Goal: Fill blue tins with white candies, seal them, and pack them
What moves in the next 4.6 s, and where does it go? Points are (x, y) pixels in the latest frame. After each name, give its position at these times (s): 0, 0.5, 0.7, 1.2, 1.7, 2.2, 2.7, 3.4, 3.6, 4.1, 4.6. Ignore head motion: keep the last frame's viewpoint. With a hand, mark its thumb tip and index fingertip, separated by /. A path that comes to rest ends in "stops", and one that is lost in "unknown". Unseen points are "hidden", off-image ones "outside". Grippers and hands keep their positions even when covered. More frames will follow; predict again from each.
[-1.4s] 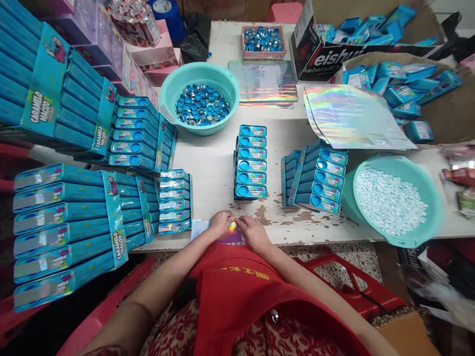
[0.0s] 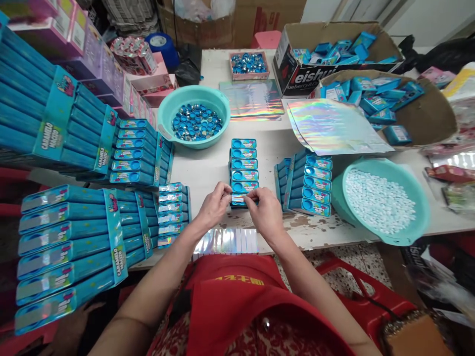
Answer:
holographic sticker strip: hidden hidden hidden hidden (239, 234) (238, 188) (240, 185) hidden hidden hidden hidden
holographic sticker strip: hidden hidden hidden hidden hidden hidden hidden hidden hidden (234, 236) (238, 175)
left hand: (230, 196)/(232, 193) (234, 217)/(227, 201) (231, 232)/(227, 228) (228, 228)/(227, 233) (236, 230)/(240, 228) (230, 184)/(232, 183) (238, 201)/(228, 184) (222, 227)/(223, 231) (222, 228)/(223, 230) (236, 235)/(237, 235) (229, 171)/(232, 170)
right hand: (246, 197)/(248, 201) (253, 194)/(260, 190) (260, 214)/(260, 212) (235, 238)/(231, 234) (242, 239)/(245, 243) (246, 184)/(248, 188) (247, 182)/(259, 178) (231, 237)/(225, 230) (230, 241)/(228, 237) (241, 234)/(242, 238) (247, 171)/(249, 173)

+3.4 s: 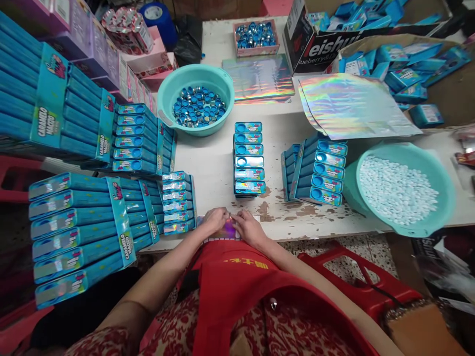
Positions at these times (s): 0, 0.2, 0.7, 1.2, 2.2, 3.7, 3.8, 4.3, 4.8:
holographic sticker strip: hidden hidden (237, 224) (241, 162) hidden hidden hidden hidden hidden
holographic sticker strip: hidden hidden hidden hidden hidden (223, 219) (223, 220) (236, 205) (240, 148)
left hand: (225, 215)/(227, 218) (225, 215)/(227, 218) (239, 224)/(240, 223) (232, 157)/(234, 156) (220, 221)/(220, 225) (222, 215)/(222, 220) (222, 215)/(222, 220) (232, 206)/(232, 212) (231, 145)/(233, 145)
right hand: (235, 225)/(229, 218) (234, 228)/(231, 224) (244, 222)/(245, 226) (251, 158)/(253, 160) (234, 221)/(231, 217) (227, 227)/(226, 222) (228, 224)/(227, 224) (243, 202)/(245, 206) (249, 145)/(251, 147)

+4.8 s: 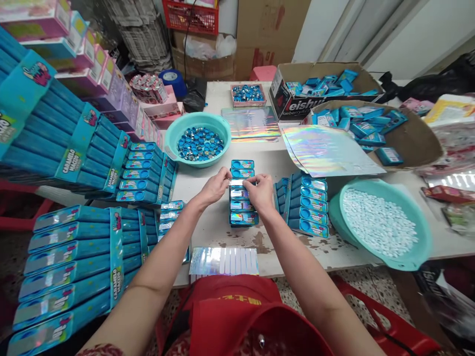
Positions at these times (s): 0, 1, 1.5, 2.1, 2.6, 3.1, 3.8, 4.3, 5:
holographic sticker sheet: (224, 261) (220, 264) (215, 265) (224, 261) (224, 261) (224, 261) (214, 264) (210, 266) (211, 261)
holographic sticker strip: hidden hidden (216, 247) (228, 235) (236, 173) (241, 173) hidden hidden hidden
left hand: (229, 180)/(231, 180) (210, 251)/(212, 254) (212, 247)/(214, 249) (224, 238)/(225, 247) (229, 170)/(231, 168) (228, 193)/(233, 190) (207, 245)/(213, 242) (207, 245)/(212, 243) (218, 243)/(224, 237)
right hand: (245, 180)/(246, 182) (225, 254)/(221, 250) (219, 255)/(217, 254) (236, 234)/(238, 238) (244, 169)/(246, 170) (252, 171)/(261, 163) (215, 257)/(210, 250) (214, 260)/(211, 253) (223, 253)/(226, 256)

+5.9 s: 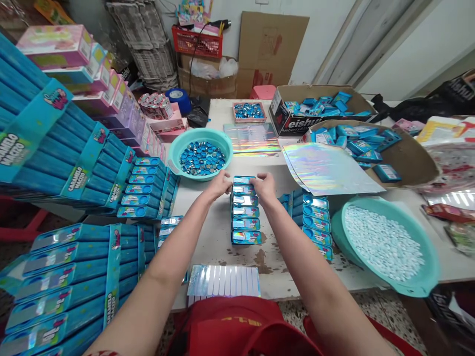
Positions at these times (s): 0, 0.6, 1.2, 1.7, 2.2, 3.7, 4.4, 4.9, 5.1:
display pack of blue tins: (246, 210) (241, 220) (163, 257) (159, 255) stops
holographic sticker sheet: (224, 282) (224, 282) (224, 282) (235, 284) (249, 283) stops
holographic sticker strip: hidden hidden hidden hidden hidden (245, 256) (243, 239) stops
left hand: (231, 182)/(231, 177) (232, 203)/(227, 193) (167, 242)/(160, 225) (218, 268)/(218, 268) (227, 270)/(229, 270) (243, 258)/(242, 263) (236, 240)/(238, 237) (233, 236)/(233, 234) (229, 239)/(229, 234)
right hand: (251, 179)/(256, 175) (253, 199)/(240, 197) (179, 244)/(189, 226) (249, 278)/(252, 273) (275, 269)/(275, 272) (250, 253)/(250, 254) (250, 239)/(249, 242) (252, 239)/(252, 240) (251, 235)/(258, 233)

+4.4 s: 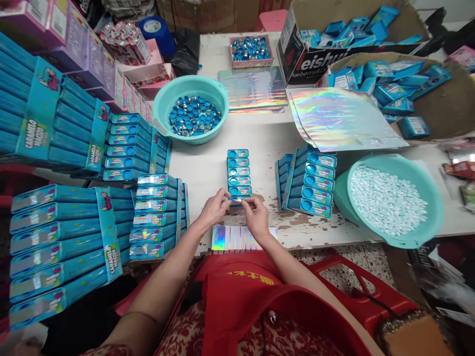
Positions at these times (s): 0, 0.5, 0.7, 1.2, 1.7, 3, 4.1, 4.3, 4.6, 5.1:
holographic sticker strip: hidden hidden hidden hidden hidden (234, 212) (235, 192) (235, 192) hidden hidden
left hand: (229, 201)/(231, 198) (227, 198)/(228, 196) (224, 200)/(223, 196) (221, 227)/(220, 228) (218, 229)/(220, 227) (231, 214)/(232, 219) (226, 192)/(225, 186) (231, 207)/(226, 196) (219, 229)/(220, 230) (216, 225)/(216, 230)
right hand: (243, 200)/(243, 202) (246, 199)/(246, 201) (245, 196)/(253, 194) (245, 215)/(244, 215) (225, 235)/(222, 226) (238, 211)/(240, 214) (244, 187)/(251, 184) (246, 187)/(252, 184) (242, 214)/(242, 214) (220, 234)/(216, 227)

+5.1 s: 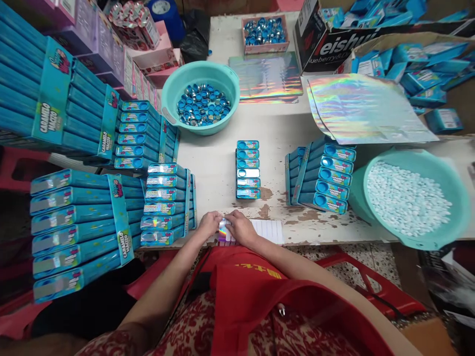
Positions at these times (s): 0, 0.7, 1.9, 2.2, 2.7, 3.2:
holographic sticker sheet: (249, 232) (250, 232) (249, 229) (249, 229) (250, 232) (273, 258)
holographic sticker strip: hidden (225, 217) (244, 173) (245, 173) hidden hidden
left hand: (223, 217)/(223, 221) (224, 213)/(224, 219) (233, 174)/(233, 169) (241, 177)/(239, 171) (238, 223)/(236, 225) (263, 252)/(259, 238)
right hand: (228, 225)/(223, 219) (228, 221)/(226, 221) (254, 170)/(264, 162) (252, 169)/(256, 169) (273, 229)/(282, 224) (294, 250)/(294, 247)

